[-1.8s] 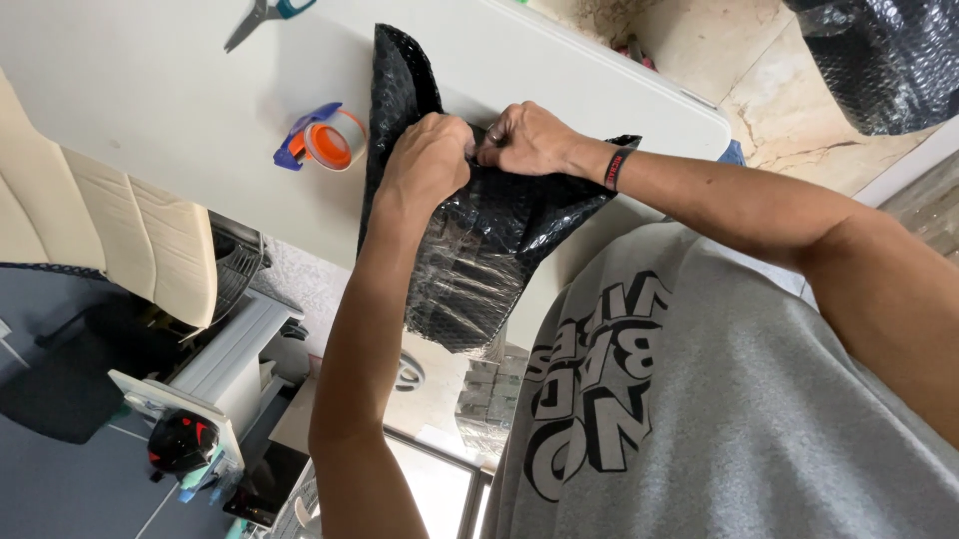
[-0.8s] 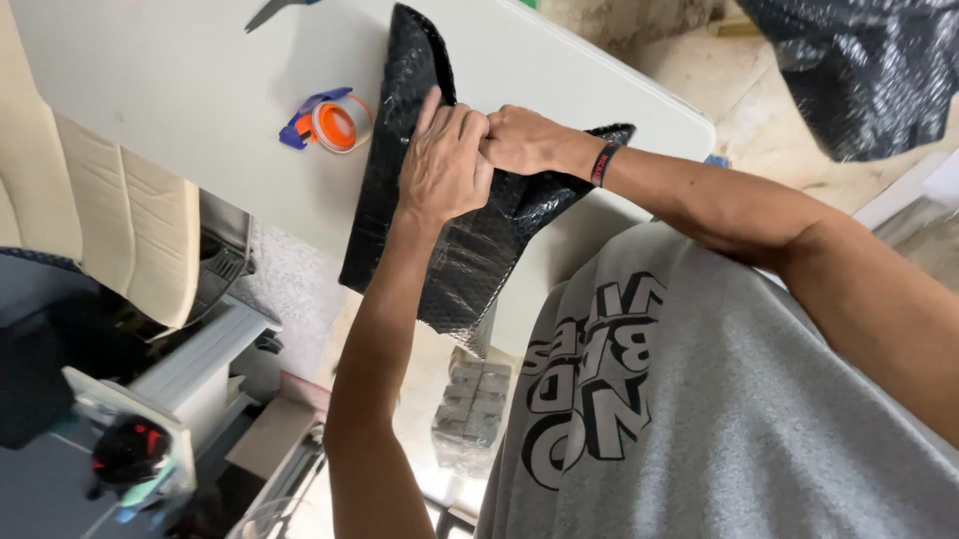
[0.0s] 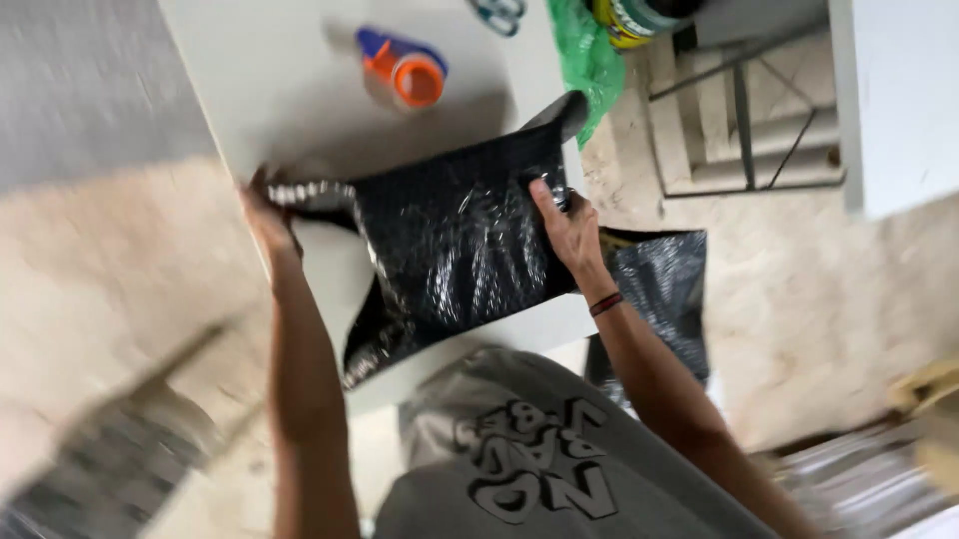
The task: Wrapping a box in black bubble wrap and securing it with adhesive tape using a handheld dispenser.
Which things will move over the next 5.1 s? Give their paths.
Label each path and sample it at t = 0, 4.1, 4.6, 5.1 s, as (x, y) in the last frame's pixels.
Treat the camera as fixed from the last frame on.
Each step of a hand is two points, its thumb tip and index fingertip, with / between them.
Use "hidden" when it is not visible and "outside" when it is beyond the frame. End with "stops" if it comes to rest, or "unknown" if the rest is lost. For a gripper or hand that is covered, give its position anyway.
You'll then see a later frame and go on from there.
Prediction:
box wrapped in black bubble wrap: (462, 237) outside stops

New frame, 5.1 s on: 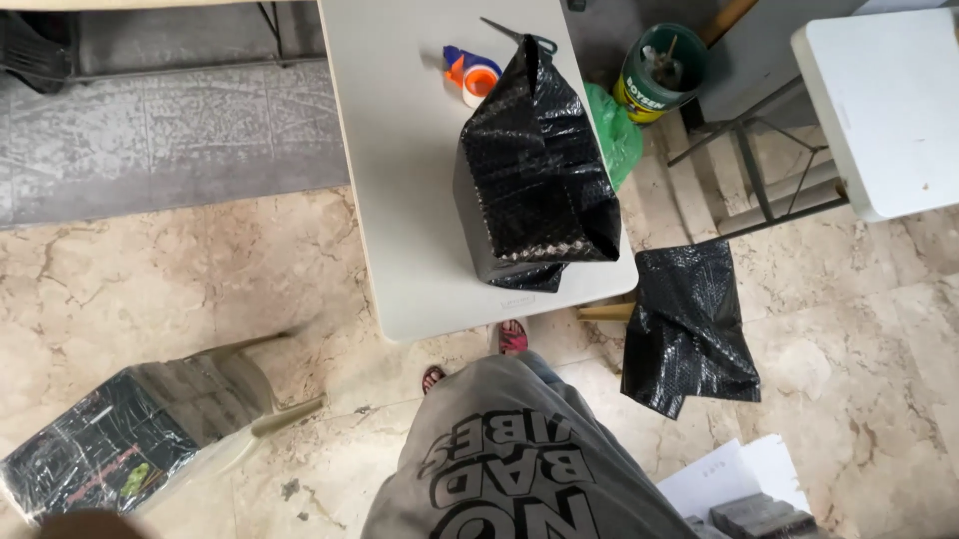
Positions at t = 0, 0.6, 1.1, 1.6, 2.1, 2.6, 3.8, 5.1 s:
box wrapped in black bubble wrap: (535, 183) (559, 176) (542, 155) (539, 146) (541, 150) (544, 152) (545, 160) (534, 191)
blue and orange tape dispenser: (472, 73) (472, 73) (472, 73) (472, 73) (472, 73) (472, 73) (479, 60) (583, 310)
left hand: (276, 392)/(131, 157) (565, 278)/(568, 229) (556, 215)/(533, 225) (560, 201)/(539, 195) (531, 96)/(511, 82) (523, 114)/(544, 108) (547, 179)/(543, 152) (570, 280)/(567, 239)
right hand: (865, 386)/(841, 277) (590, 274)/(597, 262) (565, 199)/(574, 181) (557, 158)/(554, 135) (527, 104)/(531, 100) (548, 189)/(562, 188) (494, 65)/(488, 53) (593, 315)/(574, 288)

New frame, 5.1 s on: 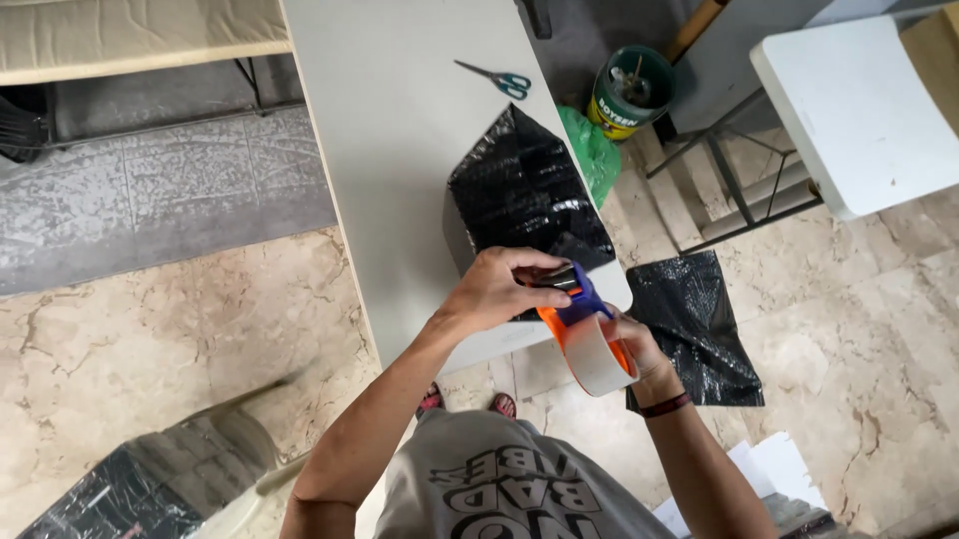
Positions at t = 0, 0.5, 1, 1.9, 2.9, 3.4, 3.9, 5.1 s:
box wrapped in black bubble wrap: (524, 202) (524, 202) (524, 202) (524, 202) (528, 208) (520, 223) (506, 227) (528, 226)
blue and orange tape dispenser: (587, 329) (623, 408) (608, 383) (630, 281) (584, 204) (543, 146) (509, 140) (612, 189)
left hand: (574, 305)/(566, 265) (613, 395)/(602, 358) (577, 353)/(564, 323) (486, 157)/(461, 95) (554, 242)/(532, 197) (537, 232)/(524, 209) (528, 235)/(515, 209) (539, 217)/(525, 188)
right hand: (596, 332)/(575, 307) (627, 398)/(613, 392) (620, 366)/(587, 357) (651, 305)/(601, 288) (603, 199)/(582, 198) (531, 128)/(538, 124) (484, 139)/(509, 134) (628, 156)/(607, 170)

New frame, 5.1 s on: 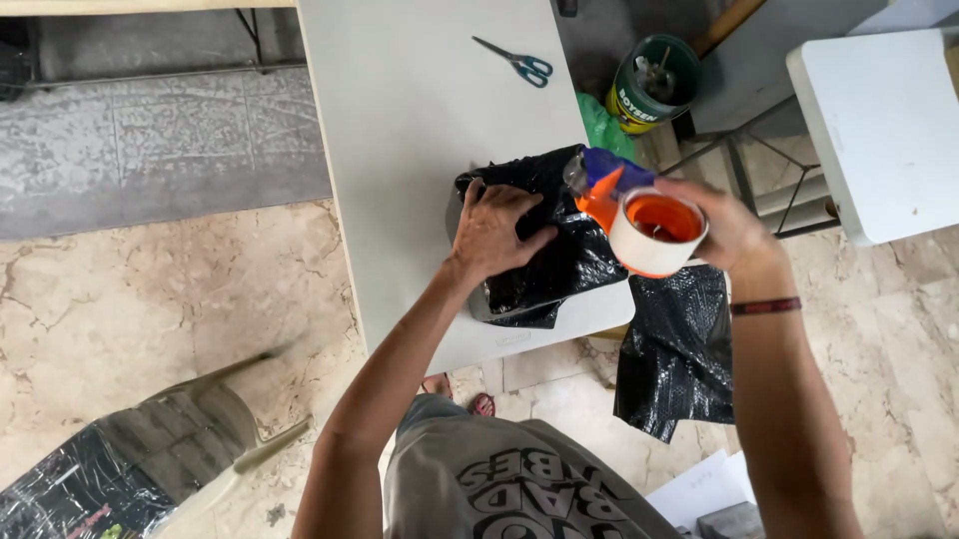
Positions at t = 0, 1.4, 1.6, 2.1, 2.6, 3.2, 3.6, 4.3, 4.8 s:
blue and orange tape dispenser: (640, 214) (560, 87) (554, 67) (569, 48) (575, 91) (599, 170) (583, 226) (622, 382) (596, 379)
left hand: (554, 231)/(542, 198) (520, 48)/(534, 42) (512, 8)/(519, 11) (495, 97)/(489, 110) (472, 148)/(476, 142) (556, 252)/(528, 236) (553, 246)/(534, 206) (546, 240)/(533, 222) (576, 296)/(585, 248)
right hand: (663, 182)/(636, 191) (547, 127)/(572, 56) (543, 103)/(566, 39) (536, 16)/(577, 35) (553, 68)/(583, 72) (591, 135)/(620, 133) (583, 214)/(585, 205) (619, 416)/(624, 372) (569, 358)/(584, 350)

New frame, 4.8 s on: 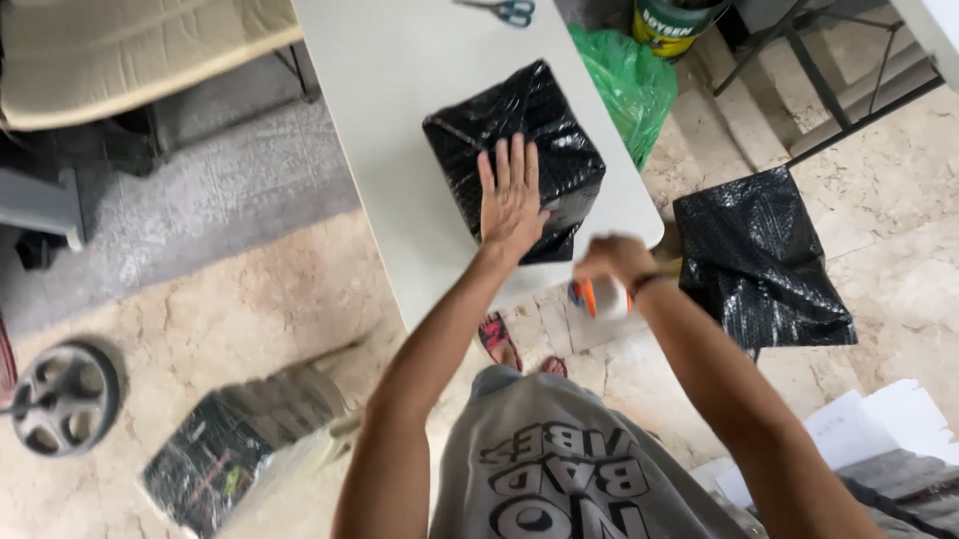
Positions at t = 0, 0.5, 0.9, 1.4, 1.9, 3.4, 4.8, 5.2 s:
box wrapped in black bubble wrap: (517, 162) (513, 155) (503, 150) (503, 150) (503, 150) (510, 167) (507, 144) (507, 144)
blue and orange tape dispenser: (602, 293) (648, 305) (625, 222) (595, 114) (583, 101) (658, 221) (616, 206) (588, 154)
left hand: (542, 204)/(532, 151) (603, 220)/(585, 198) (599, 164)/(601, 178) (563, 64)/(567, 79) (549, 63)/(559, 65) (559, 83)/(569, 73) (586, 152)/(588, 165) (497, 33)/(503, 32)
right hand: (566, 274)/(590, 268) (648, 339)/(666, 294) (629, 263)/(642, 211) (601, 164)/(610, 104) (595, 150)/(601, 86) (660, 241)/(662, 207) (619, 253)/(633, 196) (586, 190)/(605, 139)

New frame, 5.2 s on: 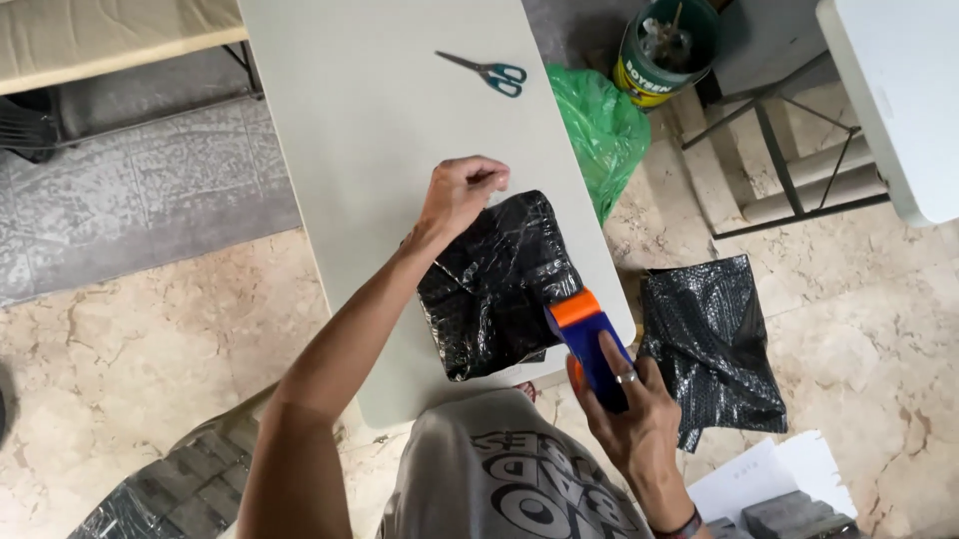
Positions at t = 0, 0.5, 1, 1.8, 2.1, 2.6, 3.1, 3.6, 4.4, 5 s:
box wrapped in black bubble wrap: (499, 284) (486, 298) (496, 283) (498, 291) (498, 291) (503, 278) (501, 285) (482, 298) (490, 312) (483, 377)
blue and orange tape dispenser: (592, 347) (584, 338) (604, 396) (584, 472) (499, 437) (430, 363) (457, 436) (477, 460) outside outside
left hand: (504, 179)/(510, 176) (558, 236)/(553, 190) (584, 356)/(597, 296) (571, 447)/(563, 414) (471, 374)/(481, 370) (413, 233)/(407, 198) (467, 273)/(475, 225) (479, 399)/(496, 340) (484, 381)/(473, 326) (528, 532)/(527, 432)
right hand: (586, 388)/(612, 338) (573, 370)/(588, 327) (596, 417)/(602, 391) (581, 501)/(599, 466) (499, 481)/(511, 434) (426, 399)/(437, 350) (448, 471)/(471, 422) (475, 482)/(492, 437) outside outside

